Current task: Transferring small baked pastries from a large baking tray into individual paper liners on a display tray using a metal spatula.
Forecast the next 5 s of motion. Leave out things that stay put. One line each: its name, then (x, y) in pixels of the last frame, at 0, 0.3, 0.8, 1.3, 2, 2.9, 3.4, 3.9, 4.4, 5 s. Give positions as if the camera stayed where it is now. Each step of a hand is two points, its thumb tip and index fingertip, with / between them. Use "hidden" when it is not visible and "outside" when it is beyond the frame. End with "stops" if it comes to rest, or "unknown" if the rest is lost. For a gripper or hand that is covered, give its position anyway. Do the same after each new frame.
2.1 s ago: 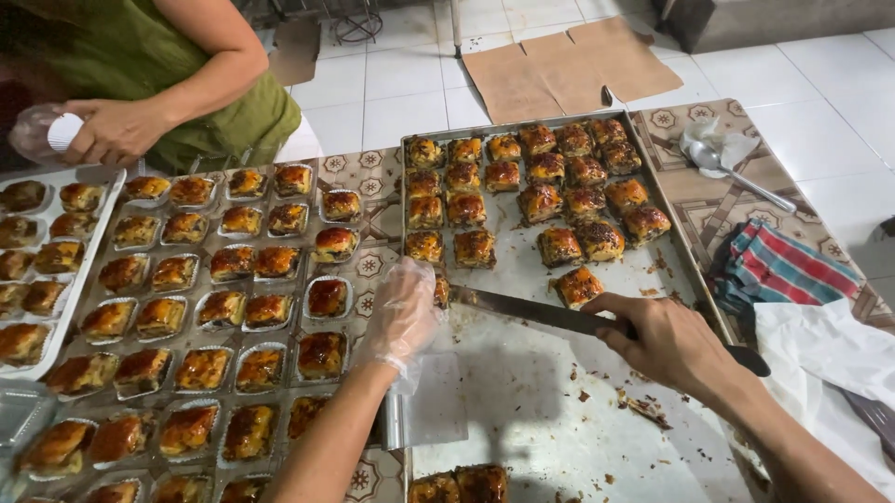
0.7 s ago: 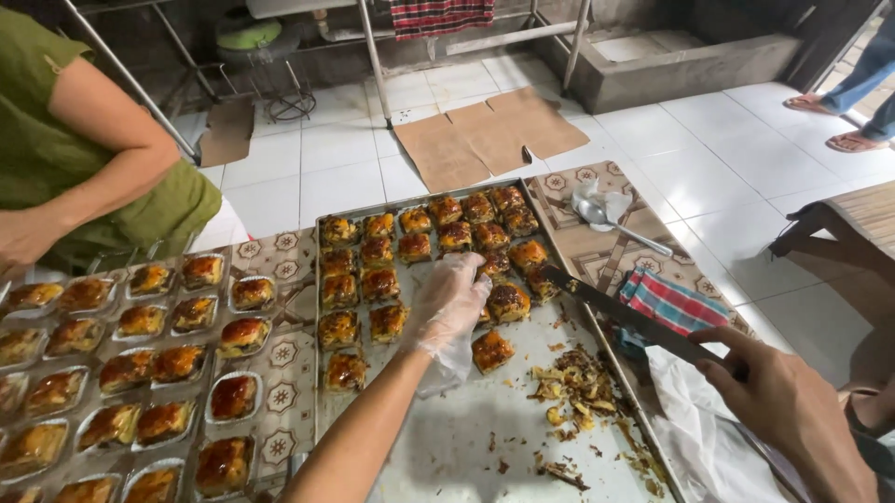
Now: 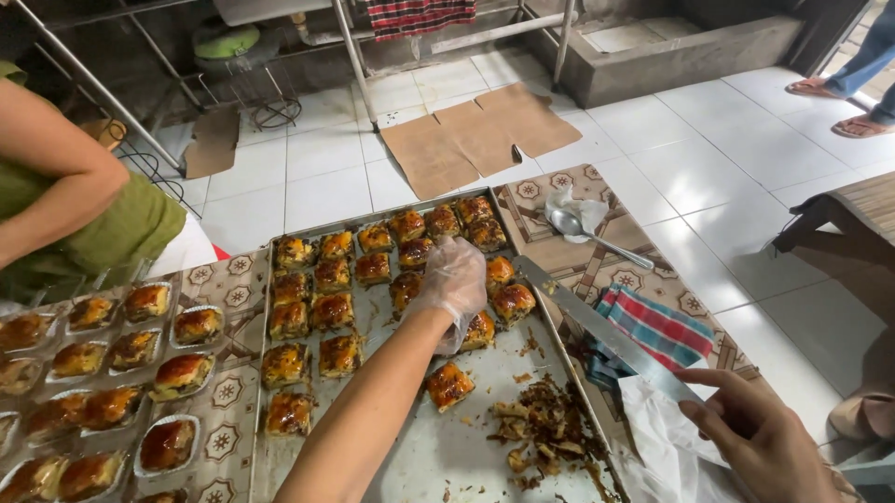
long metal spatula with black handle: (657, 374) (658, 370) (658, 367) (659, 367) (643, 366) (636, 368) (635, 368) (622, 368) stops
left hand: (468, 294)/(465, 280) (471, 284)/(475, 267) (475, 283)/(484, 277) (470, 277)/(487, 279) (433, 308)/(424, 291) (436, 310)/(426, 292) (443, 302)/(432, 287) (405, 269)/(378, 295) (400, 262)/(392, 302) (407, 257)/(392, 298)
right hand: (687, 410)/(676, 380) (690, 404)/(679, 379) (692, 402)/(680, 378) (693, 406)/(683, 375) (679, 410)/(670, 384) (673, 409)/(661, 381) (671, 410)/(662, 383) (661, 410)/(653, 387) (661, 412)/(650, 382) (655, 413)/(645, 386)

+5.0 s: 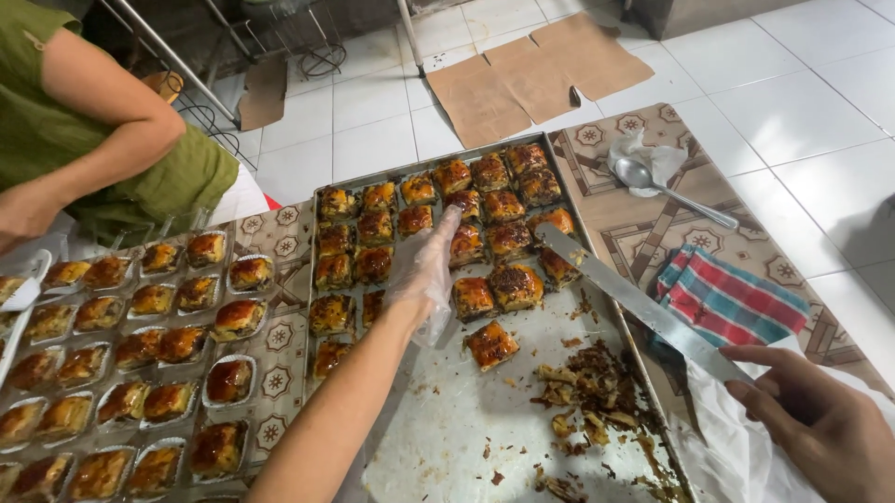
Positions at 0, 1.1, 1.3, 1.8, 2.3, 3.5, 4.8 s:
long metal spatula with black handle: (685, 341) (660, 409) (658, 408) (593, 335) (543, 303) (553, 308) (514, 322)
glazed square pastry: (489, 345) (491, 339) (489, 338) (424, 268) (418, 250) (410, 256) (410, 256)
left hand: (454, 209)/(437, 253) (504, 369)/(479, 309) (494, 365)/(479, 314) (424, 297)/(429, 270) (380, 268)/(418, 230) outside/(276, 470) outside
right hand: (731, 391)/(719, 360) (677, 424)/(654, 398) (685, 427)/(664, 401) (590, 343)/(580, 321) (545, 313)/(537, 298) (522, 305)/(483, 289) (506, 308)/(484, 274)

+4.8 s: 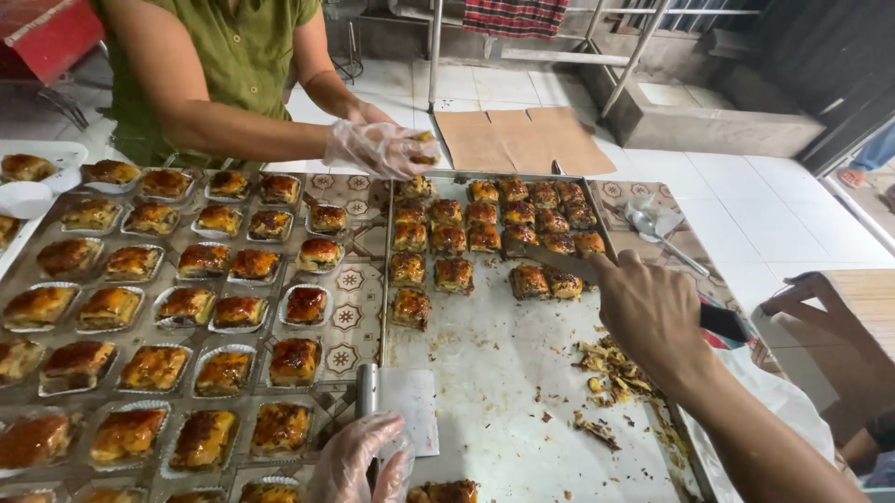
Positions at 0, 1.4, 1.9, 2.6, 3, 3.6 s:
long metal spatula with black handle: (615, 281) (615, 260) (626, 277) (652, 361) (630, 333) (720, 363)
left hand: (405, 453)/(394, 417) (410, 466)/(400, 430) (414, 464)/(407, 431) (438, 440)/(437, 402) (459, 451)/(464, 409) (423, 462)/(421, 421)
right hand: (615, 269)/(595, 246) (588, 251)/(582, 243) (623, 259)/(573, 260) (722, 396)/(704, 365) (634, 341)/(618, 333) (794, 374)/(780, 372)

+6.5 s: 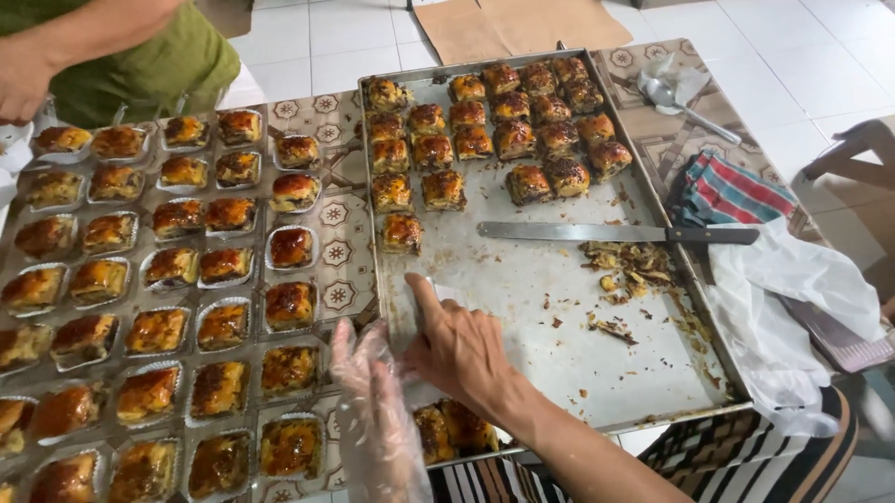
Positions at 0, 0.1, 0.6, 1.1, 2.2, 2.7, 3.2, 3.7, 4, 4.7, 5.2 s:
steel bench scraper: (420, 307) (446, 306) (606, 314) (585, 345) (433, 398) (424, 388) (404, 398) (412, 392) (416, 379) stops
left hand: (348, 375)/(350, 320) (324, 379)/(335, 326) (322, 394)/(317, 356) (334, 408)/(338, 368) (325, 427)/(330, 384) (344, 420)/(337, 381) (314, 434)/(322, 391) (331, 436)/(327, 396) (329, 444)/(340, 388) (333, 437)/(330, 389) (326, 446)/(330, 394)
right hand: (430, 328)/(417, 287) (439, 330)/(426, 278) (621, 326)/(597, 257) (601, 363)/(580, 282) (439, 416)/(424, 345) (428, 421)/(420, 357) (417, 424)/(401, 368) (427, 409)/(411, 359) (428, 392)/(416, 338) (427, 404)/(417, 352) (431, 389)/(417, 341)

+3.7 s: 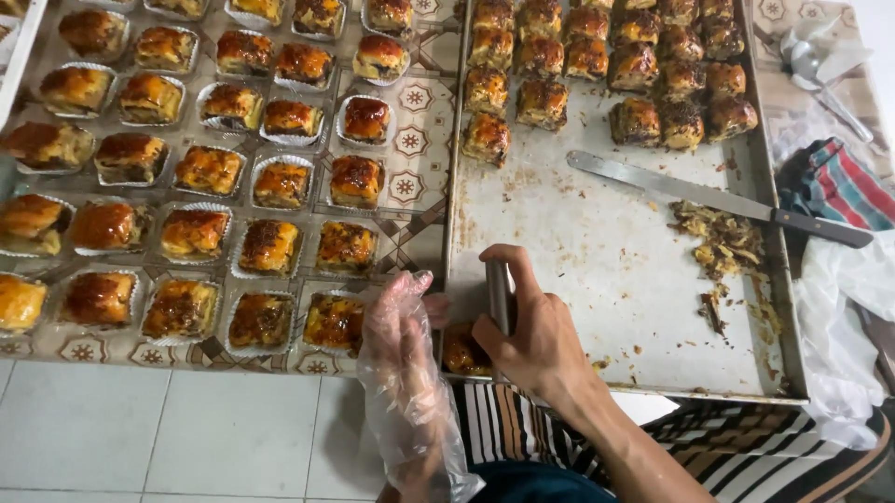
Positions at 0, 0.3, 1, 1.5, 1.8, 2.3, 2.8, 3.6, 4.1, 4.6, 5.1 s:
steel bench scraper: (487, 298) (491, 286) (491, 282) (489, 283) (548, 242) (592, 281) (553, 317) (552, 326) (552, 328) (563, 328) (622, 249)
dark glazed square pastry: (520, 348) (520, 348) (520, 348) (520, 348) (520, 348) (520, 348) (520, 348) (521, 356) (522, 356) (527, 355) (576, 255)
left hand: (408, 317)/(402, 279) (414, 322)/(414, 274) (419, 316)/(410, 270) (416, 322)/(414, 274) (421, 334)/(412, 286) (463, 319)/(444, 280) (464, 318)/(444, 279) (480, 322)/(458, 282) (487, 319)/(459, 279) (485, 311)/(454, 269) (476, 312)/(448, 272)
right hand: (493, 320)/(488, 265) (495, 304)/(496, 246) (494, 314)/(492, 261) (498, 301)/(495, 250) (549, 248)/(558, 184) (604, 276)/(594, 243) (549, 307)/(533, 266) (551, 311)/(518, 277) (548, 321)/(508, 289) (558, 326)/(521, 295) (612, 233)/(585, 213)

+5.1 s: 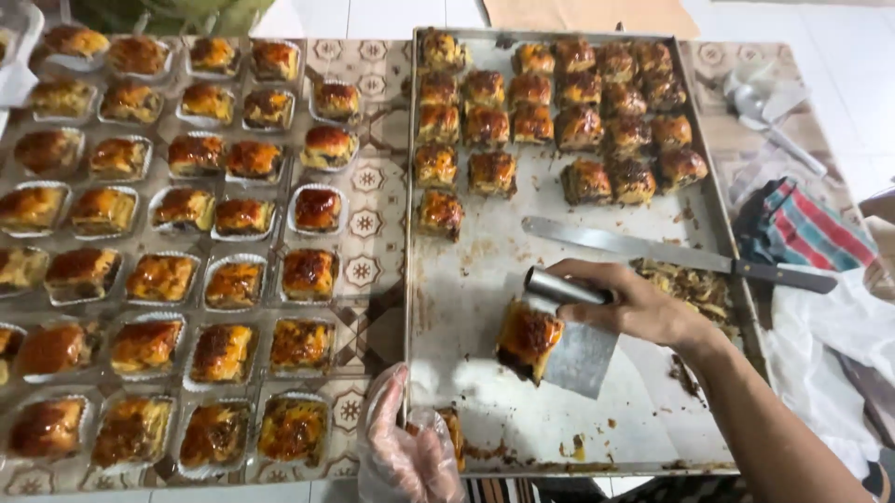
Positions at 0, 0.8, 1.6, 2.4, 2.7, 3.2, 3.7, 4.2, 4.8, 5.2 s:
steel bench scraper: (573, 328) (566, 206) (602, 212) (593, 164) (575, 172) (553, 118) (529, 136) (559, 131) (546, 134) (535, 144)
dark glazed square pastry: (529, 337) (543, 179) (562, 187) (541, 166) stops
left hand: (415, 428)/(389, 380) (440, 390)/(410, 368) (422, 396)/(405, 371) (415, 385)/(397, 364) (438, 397)/(418, 369) (438, 403)/(420, 375) (430, 401)/(420, 375) (440, 410)/(420, 375) (443, 404)/(419, 371) (443, 401)/(421, 371)
right hand: (561, 314)/(536, 291) (584, 188)/(603, 164) (620, 202)/(632, 167) (605, 185)/(616, 140) (598, 184)/(603, 149) (578, 124)/(574, 99) (554, 127)/(536, 119) (589, 143)/(579, 113) (576, 135)/(562, 115) (565, 147)/(542, 124)

